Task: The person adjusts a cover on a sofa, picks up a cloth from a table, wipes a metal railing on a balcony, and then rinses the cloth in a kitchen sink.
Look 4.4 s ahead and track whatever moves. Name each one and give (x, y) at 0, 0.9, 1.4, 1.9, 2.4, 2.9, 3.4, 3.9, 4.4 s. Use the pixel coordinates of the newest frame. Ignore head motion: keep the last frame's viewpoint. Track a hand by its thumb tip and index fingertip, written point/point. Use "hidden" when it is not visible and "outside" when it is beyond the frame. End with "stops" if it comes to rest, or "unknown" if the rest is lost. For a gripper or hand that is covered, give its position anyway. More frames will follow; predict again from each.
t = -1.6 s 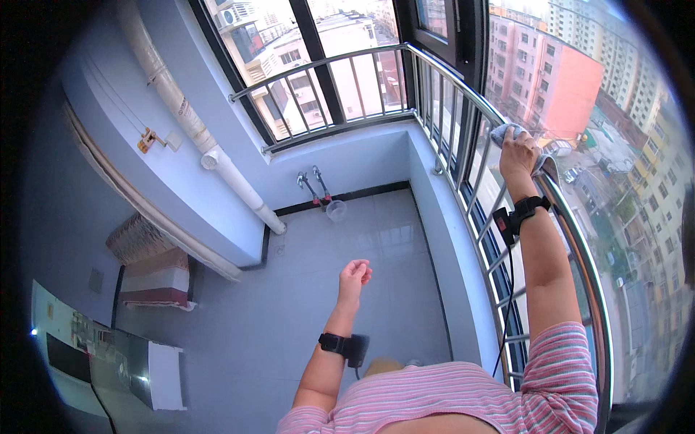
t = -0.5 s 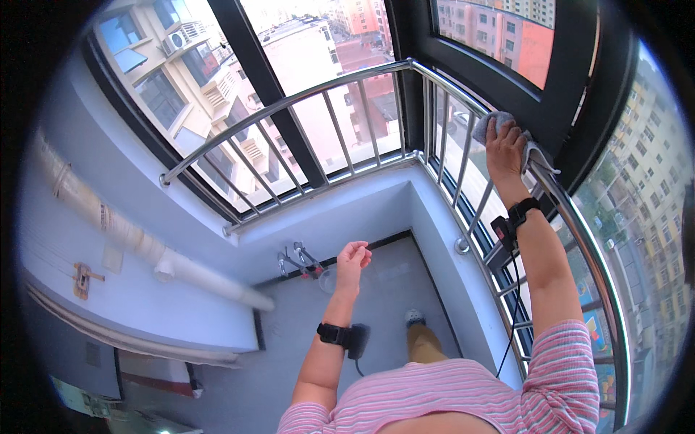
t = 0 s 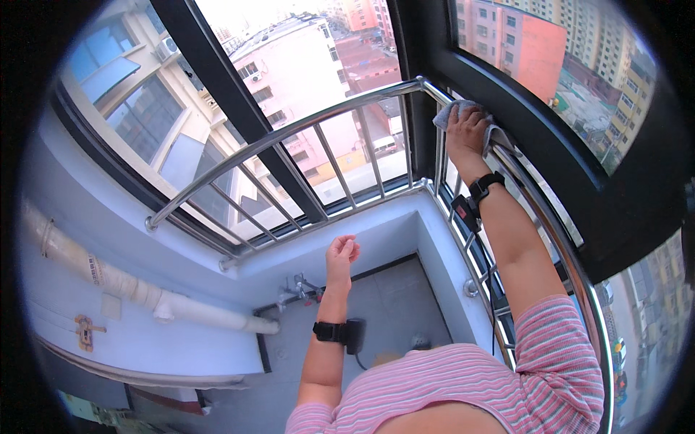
gray cleaning cloth: (467, 117) (441, 90) (303, 128) (393, 95) (247, 155) (175, 204) (169, 210) (180, 208) (193, 197)
left hand: (350, 240)/(354, 238) (295, 213)/(299, 211) (289, 202)/(293, 201) (274, 211)/(278, 209) (242, 249)/(245, 246) (199, 291)/(200, 288) (199, 293)/(202, 291) (160, 246)/(165, 242) (177, 195)/(189, 194)
right hand: (460, 122)/(460, 105) (433, 86)/(436, 77) (286, 147)/(278, 128) (378, 96)/(386, 88) (249, 161)/(230, 153) (175, 209)/(164, 206) (169, 218)/(156, 214) (183, 207)/(171, 195) (198, 196)/(186, 189)

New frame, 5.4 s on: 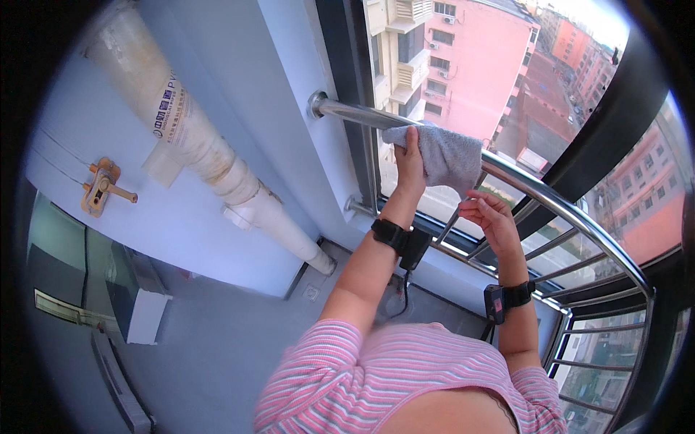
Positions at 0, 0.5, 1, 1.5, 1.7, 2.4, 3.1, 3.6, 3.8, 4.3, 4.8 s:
gray cleaning cloth: (442, 155) (439, 151) (366, 146) (366, 151) (367, 181) (368, 201) (423, 165) (452, 182) (463, 182) (496, 204) (528, 228)
left hand: (406, 128)/(413, 126) (403, 128)/(411, 126) (365, 142)/(368, 129) (386, 151)/(376, 143) (382, 183)/(371, 175) (367, 190)/(357, 189) (436, 169)/(419, 149) (442, 170)/(445, 167) (467, 176)/(471, 175) (491, 197)/(494, 191) (526, 219)/(527, 210)
right hand: (481, 201)/(469, 195) (485, 218)/(475, 212) (478, 217)/(469, 211) (471, 221)/(461, 216) (461, 224)/(452, 219) (465, 235)/(458, 230) (472, 237)/(464, 232) (494, 251)/(487, 245) (496, 257)/(490, 250) (506, 277)/(501, 270) (545, 302)/(540, 296)

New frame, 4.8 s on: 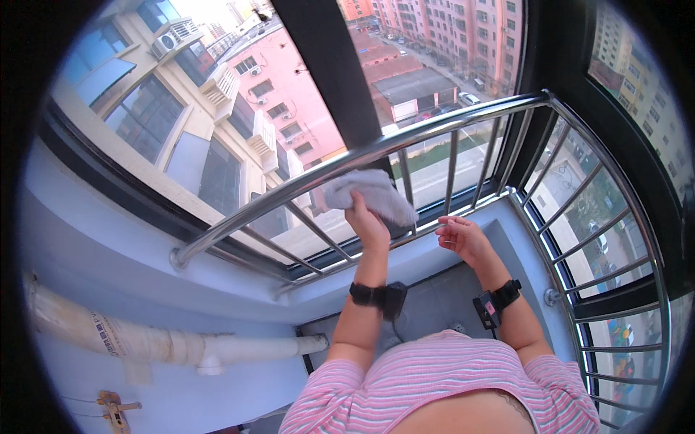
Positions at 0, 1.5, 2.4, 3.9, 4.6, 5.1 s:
gray cleaning cloth: (366, 195) (488, 141) (508, 140) (449, 155) (514, 181) (561, 144)
left hand: (354, 192)/(353, 183) (488, 140)/(482, 135) (507, 138)/(503, 132) (459, 147)/(448, 141) (516, 177)/(506, 169) (552, 124)/(560, 124)
right hand: (451, 221)/(442, 222) (544, 218)/(536, 215) (569, 233)/(562, 229) (553, 224)/(546, 220) (585, 253)/(578, 248) (600, 279)/(594, 272)

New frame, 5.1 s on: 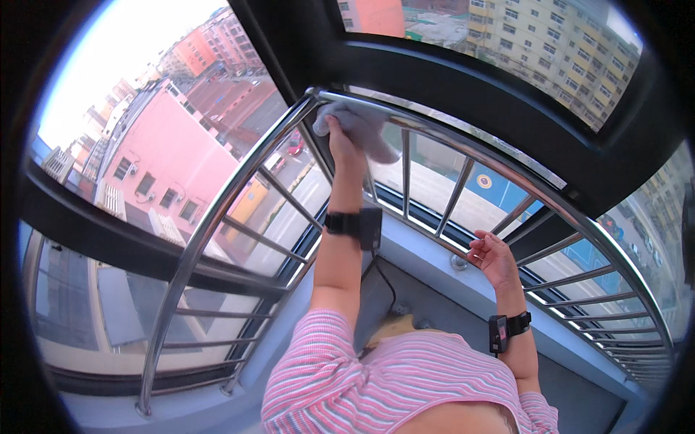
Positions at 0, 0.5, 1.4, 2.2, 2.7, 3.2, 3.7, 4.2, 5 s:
gray cleaning cloth: (356, 127) (394, 136) (400, 138) (404, 206) (397, 154) (449, 171) (441, 209) (437, 159) (490, 203)
left hand: (330, 115)/(346, 104) (379, 120)/(391, 115) (422, 142)/(414, 131) (414, 212)/(406, 204) (411, 162)/(406, 152) (473, 185)/(465, 188) (446, 205)/(449, 204) (399, 125)/(427, 116) (466, 168)/(492, 172)
right hand: (489, 237)/(479, 233) (490, 233)/(479, 229) (478, 226)/(466, 221) (480, 238)/(470, 234) (479, 233)/(469, 228) (492, 238)/(483, 232) (501, 246)/(493, 239) (501, 231)/(491, 224) (519, 246)/(511, 237)

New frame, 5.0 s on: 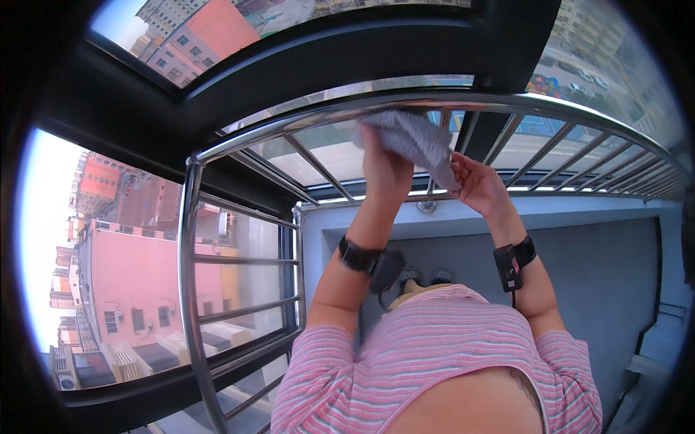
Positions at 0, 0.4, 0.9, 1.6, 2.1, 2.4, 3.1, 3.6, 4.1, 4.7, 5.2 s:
gray cleaning cloth: (410, 141) (408, 135) (434, 159) (500, 133) (538, 157) (551, 134) (587, 151) (608, 150) (622, 163) (616, 143) (613, 147)
left hand: (362, 125)/(393, 110) (352, 122)/(381, 97) (389, 143)/(427, 134) (449, 106)/(484, 89) (504, 152)/(525, 127) (517, 118)/(538, 102) (580, 150)/(580, 126) (596, 142)/(606, 130) (610, 148)/(616, 138) (606, 130)/(609, 111) (611, 134)/(603, 113)
right hand: (469, 159)/(456, 156) (492, 165)/(484, 163) (482, 167)/(472, 164) (530, 183)/(525, 180) (570, 193)/(567, 191) (590, 201)/(588, 199) (607, 205)/(605, 201) (612, 217)/(610, 212) (628, 241)/(628, 238) (643, 234)/(643, 231) (646, 200)/(646, 197)

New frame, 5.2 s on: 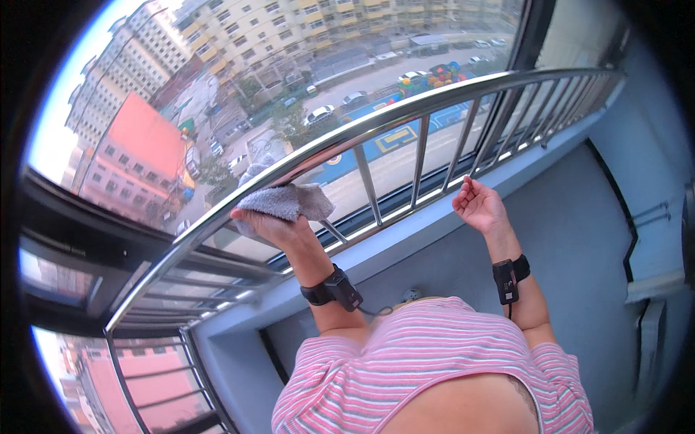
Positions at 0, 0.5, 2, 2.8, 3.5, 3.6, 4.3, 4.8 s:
gray cleaning cloth: (285, 203) (301, 193) (512, 168) (474, 175) (432, 130) (431, 130) (477, 117) (479, 121)
left hand: (230, 218)/(245, 180) (285, 196)/(288, 172) (477, 163)/(494, 139) (445, 178)/(442, 164) (388, 205)/(386, 196) (389, 205)/(387, 197) (406, 184)/(405, 176) (400, 186)/(400, 177)
right hand: (474, 182)/(468, 180) (472, 166)/(468, 165) (532, 152)/(509, 162) (499, 144)/(478, 146) (449, 105)/(434, 96) (446, 107)/(430, 97) (491, 101)/(478, 96) (497, 105)/(488, 102)

